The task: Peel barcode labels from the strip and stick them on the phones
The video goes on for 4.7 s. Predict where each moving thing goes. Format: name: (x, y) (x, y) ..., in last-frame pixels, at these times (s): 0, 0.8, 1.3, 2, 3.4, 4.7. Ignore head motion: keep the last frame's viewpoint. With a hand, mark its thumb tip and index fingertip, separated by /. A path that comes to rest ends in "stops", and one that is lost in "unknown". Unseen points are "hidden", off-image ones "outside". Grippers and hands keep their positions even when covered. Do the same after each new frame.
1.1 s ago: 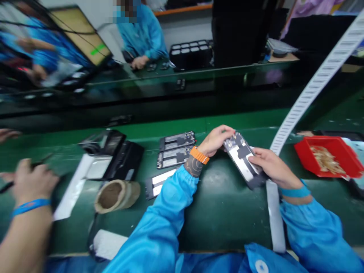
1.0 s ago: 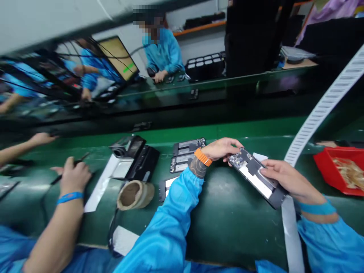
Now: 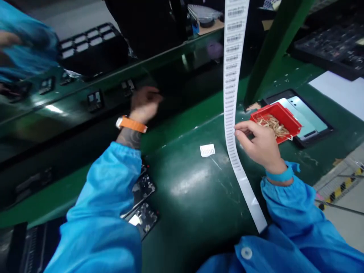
black phone with open back: (123, 179) (123, 179) (123, 179) (129, 169) (200, 150) (207, 163)
small barcode label: hidden (238, 165) (230, 148) (214, 155) (207, 176) hidden
left hand: (163, 95)/(163, 94) (238, 174)/(242, 157) (204, 159)/(208, 146) (150, 162)/(140, 147) (176, 121)/(198, 110) (190, 125)/(208, 128)
right hand: (238, 131)/(233, 129) (244, 167)/(238, 164) (232, 153)/(230, 150) (215, 157)/(212, 149) (209, 173)/(214, 168) (213, 153)/(217, 143)

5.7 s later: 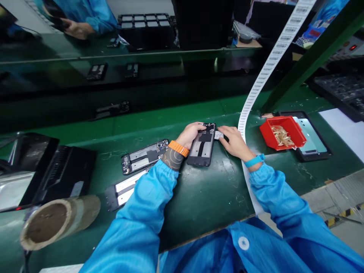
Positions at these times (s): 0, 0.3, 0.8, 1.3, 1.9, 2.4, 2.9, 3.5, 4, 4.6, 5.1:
black phone with open back: (202, 144) (200, 143) (209, 148) (214, 149) (219, 153) (217, 149) (219, 147) (219, 145) stops
small white sticker sheet: (219, 135) (220, 137) (228, 132) (227, 134) (227, 134) (227, 135) (227, 135) hidden hidden hidden hidden
left hand: (207, 128)/(206, 126) (205, 127)/(208, 126) (213, 131)/(215, 127) (215, 132)/(214, 129) (219, 136)/(217, 132) (215, 132)/(215, 129) (213, 131)/(212, 128) (213, 128)/(209, 122) (216, 125)/(218, 121) (203, 119)/(221, 114) (207, 120)/(224, 120)
right hand: (220, 137)/(217, 130) (223, 138)/(221, 135) (225, 133)/(225, 133) (228, 132)/(226, 133) (231, 133)/(231, 135) (231, 131)/(231, 135) (232, 131)/(231, 135) (226, 135)/(227, 139) (228, 134)/(228, 138) (227, 137)/(229, 140) (223, 139)/(227, 141)

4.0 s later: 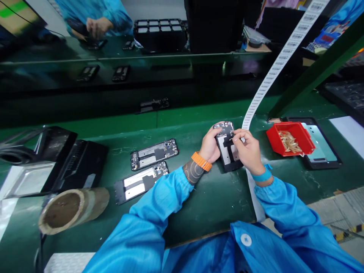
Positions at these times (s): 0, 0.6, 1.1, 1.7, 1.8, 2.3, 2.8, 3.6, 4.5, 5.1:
left hand: (222, 127)/(224, 123) (210, 121)/(228, 116) (213, 122)/(230, 123) stops
right hand: (234, 136)/(234, 141) (233, 139)/(234, 142) (228, 142)/(232, 143) (229, 141)/(233, 142) (229, 141)/(233, 142) (228, 142)/(231, 144) (229, 143)/(231, 145) (229, 143)/(232, 144) (229, 142)/(231, 141) (231, 141)/(231, 143)

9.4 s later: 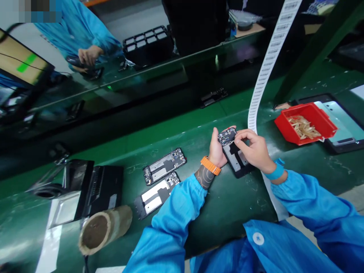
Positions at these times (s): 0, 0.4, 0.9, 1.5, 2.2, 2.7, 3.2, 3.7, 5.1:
left hand: (215, 128)/(235, 127) (214, 127)/(235, 125) (214, 126)/(235, 124) (214, 126)/(234, 125) (212, 125)/(235, 122) (216, 127)/(237, 125) (220, 127)/(240, 126) (221, 129)/(240, 127) (207, 123)/(233, 119)
right hand: (236, 140)/(236, 143) (235, 141)/(235, 143) (235, 139)/(235, 142) (234, 142)/(233, 142) (236, 143)/(235, 142) (234, 143)/(235, 143) (236, 142)/(238, 144) (236, 142)/(237, 144) (243, 136)/(243, 125)

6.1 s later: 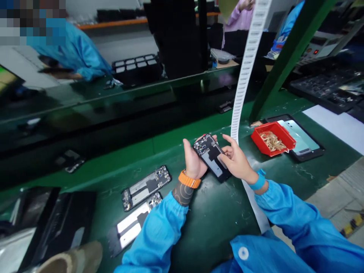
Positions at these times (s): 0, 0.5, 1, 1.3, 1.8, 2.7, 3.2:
black phone with open back: (212, 157) (228, 139) (226, 140) (225, 143) (223, 150) (211, 155) (220, 167)
black phone with open back: (226, 107) (226, 107) (211, 132) (194, 162) (207, 169) (195, 170) (195, 170)
right hand: (220, 156)/(223, 136) (236, 139)/(240, 121) (234, 142)/(239, 124) (232, 145)/(238, 127) (228, 150)/(229, 133) (223, 154)/(224, 152) (218, 161)/(221, 162)

